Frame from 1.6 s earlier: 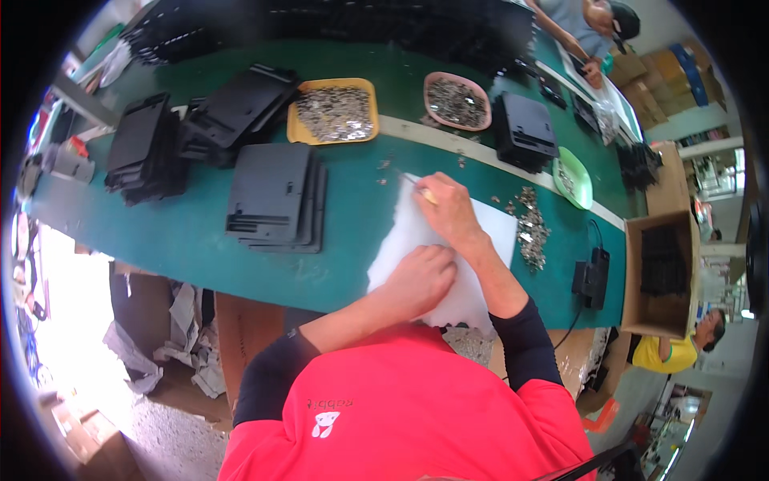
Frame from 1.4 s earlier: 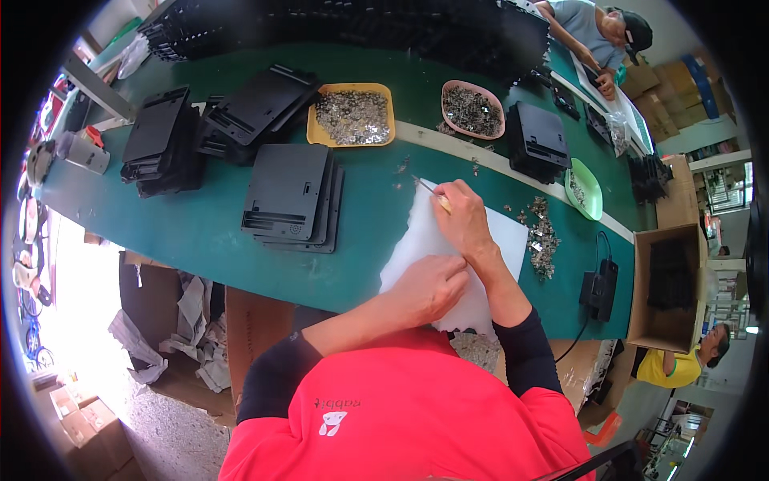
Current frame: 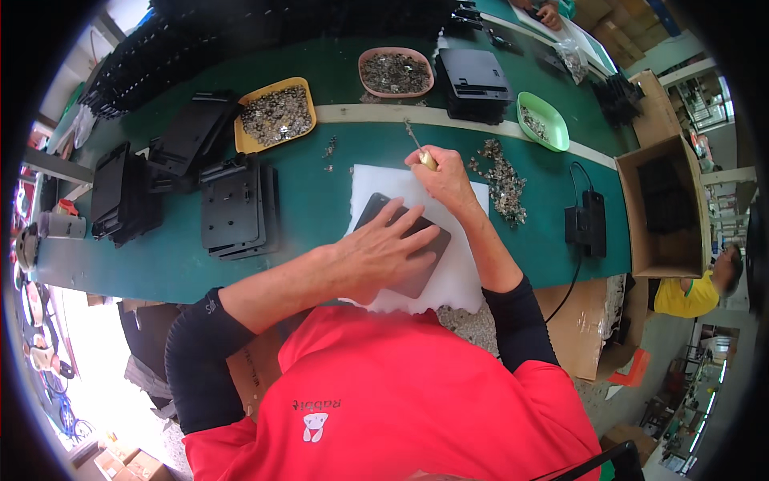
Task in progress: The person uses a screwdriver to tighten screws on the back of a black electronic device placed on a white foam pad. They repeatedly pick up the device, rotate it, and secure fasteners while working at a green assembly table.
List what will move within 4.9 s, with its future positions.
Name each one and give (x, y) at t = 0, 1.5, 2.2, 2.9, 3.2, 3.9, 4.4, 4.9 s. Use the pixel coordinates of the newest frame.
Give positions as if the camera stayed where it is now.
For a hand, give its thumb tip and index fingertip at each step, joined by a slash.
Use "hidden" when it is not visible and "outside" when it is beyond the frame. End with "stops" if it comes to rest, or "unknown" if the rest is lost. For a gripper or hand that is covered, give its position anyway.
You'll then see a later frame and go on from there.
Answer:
black plastic panel: (402, 245) (397, 227) (395, 222) (394, 223) (394, 223) (394, 223) (394, 223) (402, 228)
screwdriver with pale yellow handle: (422, 153) (426, 151) (420, 142) (475, 156) (469, 155) (439, 198) (434, 206) (425, 168)
small metal spring contact: hidden hidden hidden hidden hidden (402, 202) (411, 220) (416, 185)
left hand: (375, 277)/(425, 257) (352, 248)/(390, 239) (399, 261)/(390, 204) (398, 261)/(391, 204) (399, 262)/(391, 204) (396, 201)/(401, 204) (409, 223)/(403, 224) (399, 225)/(387, 191)
right hand: (416, 165)/(410, 163) (413, 167)/(413, 165) (408, 144)/(410, 136) (476, 159)/(475, 160) (470, 159)/(469, 159) (416, 206)/(413, 200) (418, 215)/(418, 221) (425, 178)/(430, 185)

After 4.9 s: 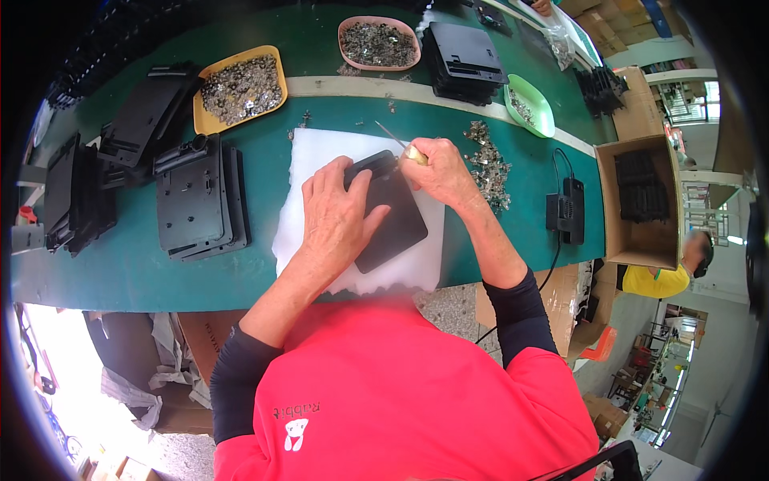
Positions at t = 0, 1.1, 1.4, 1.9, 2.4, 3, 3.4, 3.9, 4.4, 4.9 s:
black plastic panel: (377, 212) (385, 215) (387, 216) (388, 216) (388, 215) (385, 213) (381, 210) (370, 217) (362, 224) (363, 224)
screwdriver with pale yellow handle: (406, 148) (405, 150) (417, 147) (419, 148) (408, 155) (408, 144) (404, 149) (403, 149) (387, 188) (385, 193)
left hand: (378, 211)/(366, 174) (382, 213)/(370, 175) (384, 213)/(372, 177) (384, 214)/(372, 177) (383, 215)/(371, 176) (384, 213)/(370, 175) (383, 214)/(369, 175) (367, 215)/(351, 184) (364, 213)/(361, 179) (361, 213)/(368, 175)
right hand: (406, 159)/(411, 166) (404, 162)/(411, 165) (408, 162)/(412, 168) (410, 161)/(411, 167) (404, 163)/(414, 165) (399, 160)/(403, 160) (393, 162)/(397, 159) (395, 160)/(394, 150) (400, 197)/(386, 177) (399, 210)/(379, 181)

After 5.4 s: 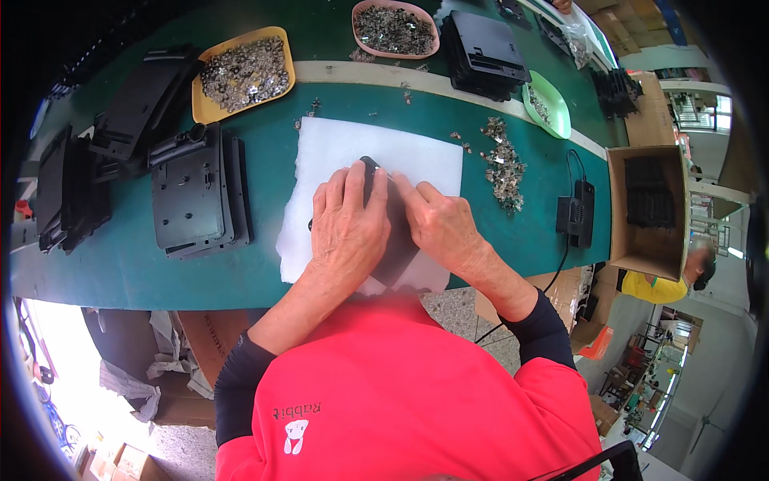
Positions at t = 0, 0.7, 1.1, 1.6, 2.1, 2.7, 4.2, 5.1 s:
black plastic panel: (373, 221) (374, 221) (375, 221) (376, 222) (386, 221) (389, 221) stops
screwdriver with pale yellow handle: (398, 185) (399, 179) (399, 179) (394, 176) (382, 183) (379, 187) (387, 188) (391, 188)
left hand: (373, 209)/(385, 171) (382, 209)/(373, 168) (380, 211)/(357, 166) (379, 210)/(358, 165) (360, 202)/(348, 173) (361, 207)/(362, 184) (365, 205)/(375, 175) (357, 218)/(379, 185)
right hand: (413, 208)/(398, 173) (412, 204)/(401, 173) (412, 193)/(398, 168) (410, 189)/(401, 179) (393, 205)/(384, 175) (385, 216)/(382, 179) (393, 208)/(388, 184) (399, 219)/(394, 180)

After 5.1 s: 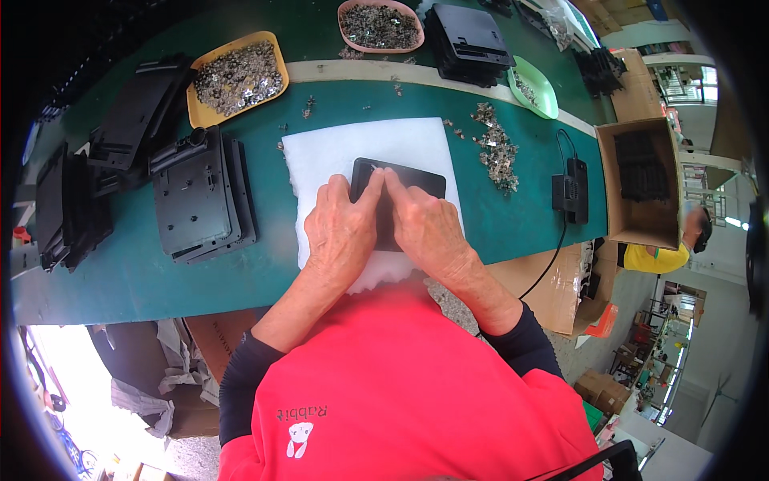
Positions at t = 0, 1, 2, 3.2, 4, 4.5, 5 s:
black plastic panel: (394, 207) (397, 204) (365, 221) (365, 221) (336, 201) (339, 190) (342, 190)
screwdriver with pale yellow handle: (389, 178) (391, 168) (370, 105) (401, 132) (430, 191) (381, 163) (370, 190)
left hand: (359, 209)/(377, 175) (363, 198)/(372, 168) (287, 117)/(286, 103) (261, 91)/(261, 77) (339, 152)/(336, 148) (342, 158)/(342, 151) (319, 142)/(320, 140)
right hand: (400, 206)/(391, 170) (405, 187)/(400, 185) (371, 114)/(370, 109) (388, 142)/(389, 142) (417, 196)/(415, 200) (400, 170)/(398, 166) (399, 187)/(397, 182)

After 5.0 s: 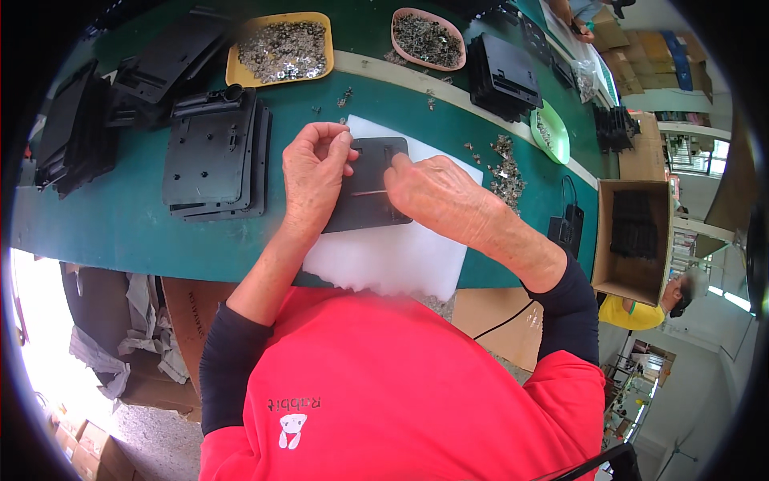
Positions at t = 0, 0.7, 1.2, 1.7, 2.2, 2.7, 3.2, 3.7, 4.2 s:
screwdriver with pale yellow handle: (386, 191) (400, 188) (415, 172) (392, 192) (408, 162) (417, 165) stops
left hand: (349, 133)/(349, 132) (356, 137)/(356, 136) (358, 138)/(359, 139) (360, 137)/(360, 135) (364, 137)/(363, 133) (364, 141)/(369, 135) (370, 147)/(379, 142) (374, 155)/(383, 148) (379, 146)/(382, 146)
right hand: (414, 195)/(413, 190) (411, 187)/(412, 182) (414, 177)/(417, 171) (416, 185)/(416, 182) (406, 178)/(406, 172) (397, 178)/(403, 166) (395, 181)/(400, 170) stops

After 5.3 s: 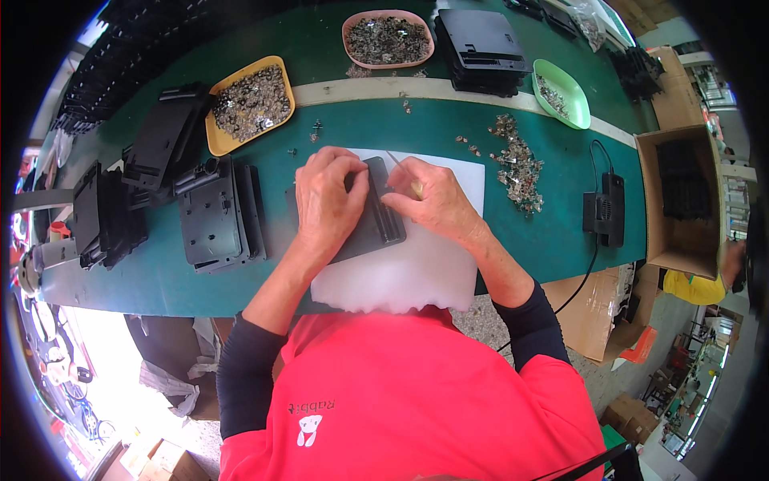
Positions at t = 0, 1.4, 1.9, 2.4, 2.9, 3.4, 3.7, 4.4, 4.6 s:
black plastic panel: (351, 210) (365, 222) (366, 223) (364, 222) (366, 222) (368, 220) (368, 219) (369, 220) (376, 217)
screwdriver with pale yellow handle: (411, 180) (417, 202) (416, 205) (416, 204) (410, 199) (391, 191) (385, 186) (383, 176) (383, 172)
white foam pad: (398, 232) (413, 211) stops
left hand: (360, 176)/(359, 168) (382, 217)/(361, 180) (381, 216)/(381, 184) (384, 217)/(385, 189) (384, 219)/(390, 195) (381, 217)/(350, 180) (377, 218)/(349, 179) (375, 215)/(363, 179) (372, 207)/(350, 175)
right hand: (387, 198)/(396, 182) (434, 222)/(421, 194) (427, 226)/(416, 196) (426, 228)/(415, 197) (415, 220)/(417, 205) (411, 209)/(390, 180) (396, 207)/(381, 173) (375, 213)/(379, 206) (399, 182)/(396, 177)

